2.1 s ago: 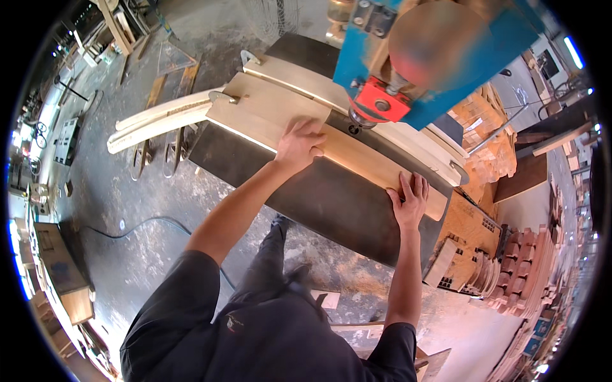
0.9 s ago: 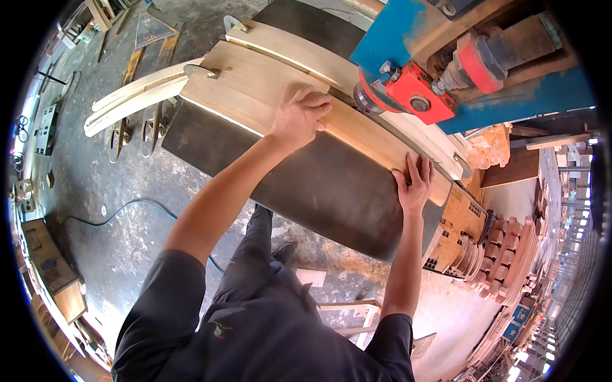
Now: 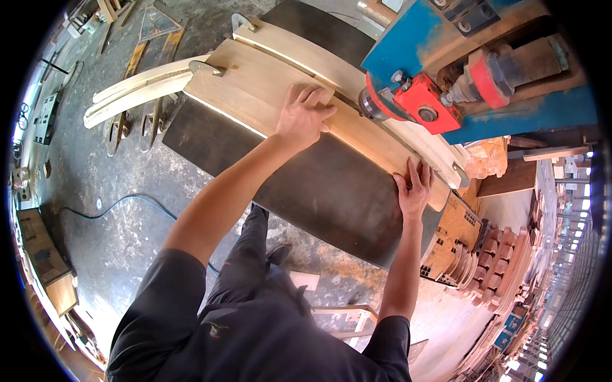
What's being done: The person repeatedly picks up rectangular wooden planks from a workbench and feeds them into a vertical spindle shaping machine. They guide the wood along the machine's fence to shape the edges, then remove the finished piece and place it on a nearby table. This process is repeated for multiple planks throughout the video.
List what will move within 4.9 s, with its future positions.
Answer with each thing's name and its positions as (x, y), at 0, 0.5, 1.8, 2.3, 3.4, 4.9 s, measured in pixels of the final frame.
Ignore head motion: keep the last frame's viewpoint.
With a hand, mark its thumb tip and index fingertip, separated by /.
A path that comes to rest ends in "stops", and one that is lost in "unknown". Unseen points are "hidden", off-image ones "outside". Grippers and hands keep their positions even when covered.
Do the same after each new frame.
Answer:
wooden plank with rounded edge: (384, 150) (385, 147) (385, 143) (385, 143) (374, 135) (386, 144)
left hand: (324, 127)/(333, 111) (324, 124)/(335, 109) (330, 120)/(338, 104) (330, 121)/(339, 104) (322, 114)/(327, 97) (367, 139)/(344, 128)
right hand: (396, 174)/(412, 159) (396, 172)/(411, 157) (397, 165)/(413, 153) (397, 165)/(413, 154) (402, 171)/(402, 153) (409, 179)/(406, 159)

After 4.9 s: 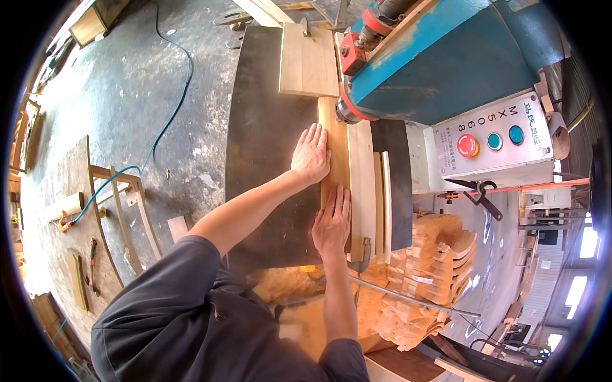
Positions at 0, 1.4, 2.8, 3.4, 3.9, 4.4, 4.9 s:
wooden plank with rounded edge: (335, 167) (337, 167) (337, 179) (335, 186) (335, 247) (345, 347) (341, 326)
left hand: (327, 151)/(322, 129) (321, 140)/(311, 128) (323, 154)/(312, 143) (322, 160)/(311, 148) (317, 219)/(306, 207) (335, 303)/(333, 288) (350, 336)/(350, 325)

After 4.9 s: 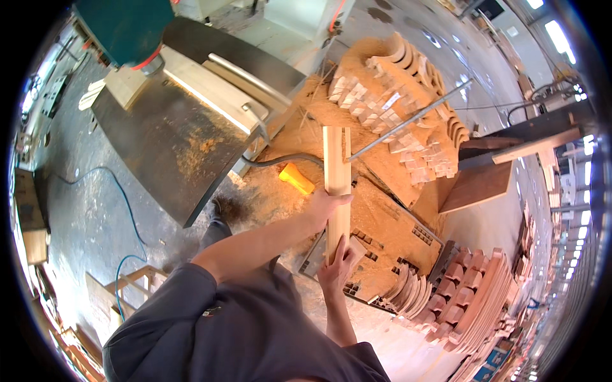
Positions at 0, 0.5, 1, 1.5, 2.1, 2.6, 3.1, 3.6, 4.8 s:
wooden plank with rounded edge: (338, 196) (279, 175) (172, 183) (164, 219) (184, 230) (228, 242) (243, 255) (258, 261) (194, 225)
orange air blow gun: (128, 343) (128, 343) (128, 343) (128, 335) (127, 352) (153, 249) (166, 233) (187, 246) (164, 372)
left hand: (349, 195)/(346, 187) (280, 189)/(288, 170) (123, 277)/(122, 279) (122, 331)/(125, 331) (124, 345)/(126, 344) (161, 252)/(160, 261) (178, 236)/(169, 242) (199, 250)/(192, 252) (139, 348)/(139, 347)
right hand: (330, 261)/(345, 238) (307, 252)/(328, 221) (205, 245)/(212, 216) (202, 263)/(196, 229) (223, 262)/(217, 230) (267, 274)/(263, 245) (277, 287)/(274, 263) (291, 292)/(286, 267) (244, 250)/(230, 220)

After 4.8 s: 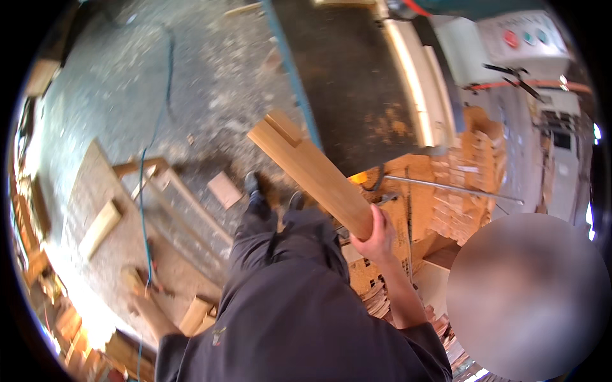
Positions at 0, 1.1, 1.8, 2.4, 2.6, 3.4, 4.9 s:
wooden plank with rounded edge: (314, 175) (270, 147) (228, 123) (262, 126) (269, 123) (330, 100) (331, 112)
orange air blow gun: (140, 298) (148, 295) (58, 181) (267, 39) (211, 92) (119, 264) (173, 312)
left hand: (117, 257)/(116, 255) (140, 267)/(140, 268) (73, 175)/(82, 163) (256, 56)/(258, 58) (255, 97)/(262, 90) (119, 245)/(120, 244) (184, 188)/(174, 176)
right hand: (357, 230)/(374, 203) (319, 213)/(331, 175) (282, 195)/(295, 157) (280, 226)/(315, 196) (282, 225)/(318, 195) (350, 163)/(373, 135) (450, 149)/(451, 151)

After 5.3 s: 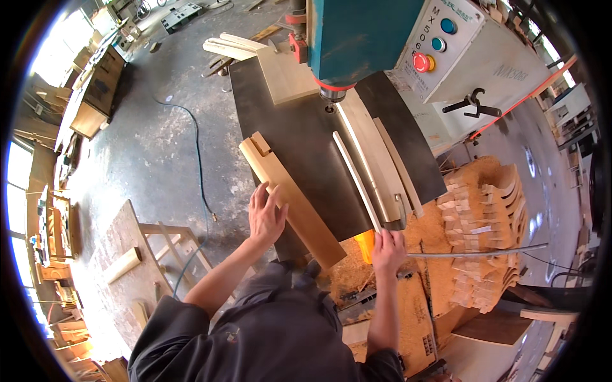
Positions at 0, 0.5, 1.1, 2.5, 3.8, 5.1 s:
wooden plank with rounded edge: (292, 202) (314, 198) (353, 187) (353, 171) (350, 167) (347, 157)
thin wooden spacer strip: (358, 182) (358, 156) stops
left hand: (280, 206)/(276, 186) (323, 200)/(321, 177) (364, 182)/(355, 158) (348, 154)/(332, 138) (343, 147)/(329, 133) (339, 138)/(326, 124)
right hand: (380, 230)/(384, 229) (383, 201)/(386, 205) (376, 218)/(381, 214) (361, 229)/(367, 216) (360, 223)/(363, 210) (356, 213)/(359, 198)

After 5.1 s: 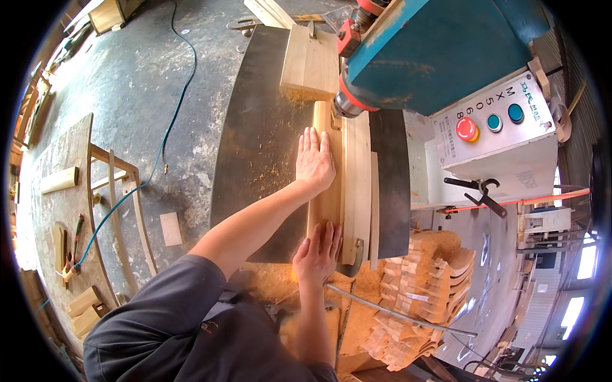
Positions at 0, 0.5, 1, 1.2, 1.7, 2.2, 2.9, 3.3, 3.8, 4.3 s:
wooden plank with rounded edge: (326, 177) (326, 172) (327, 168) (328, 167) (325, 189) (320, 224) (319, 225) (319, 227) (318, 230) (317, 234)
thin wooden spacer strip: (375, 208) (375, 208) (375, 208) (375, 208) (375, 208) (375, 208) (387, 211) (343, 226) (342, 192) (342, 193)
right hand: (310, 239)/(320, 225) (311, 234)/(319, 218) (310, 228)/(320, 213) (309, 226)/(320, 212) (306, 251)/(317, 235) (315, 284)/(324, 275) (371, 269)/(373, 267) (340, 283)/(344, 283) (337, 273)/(341, 260) (333, 276)/(338, 265)

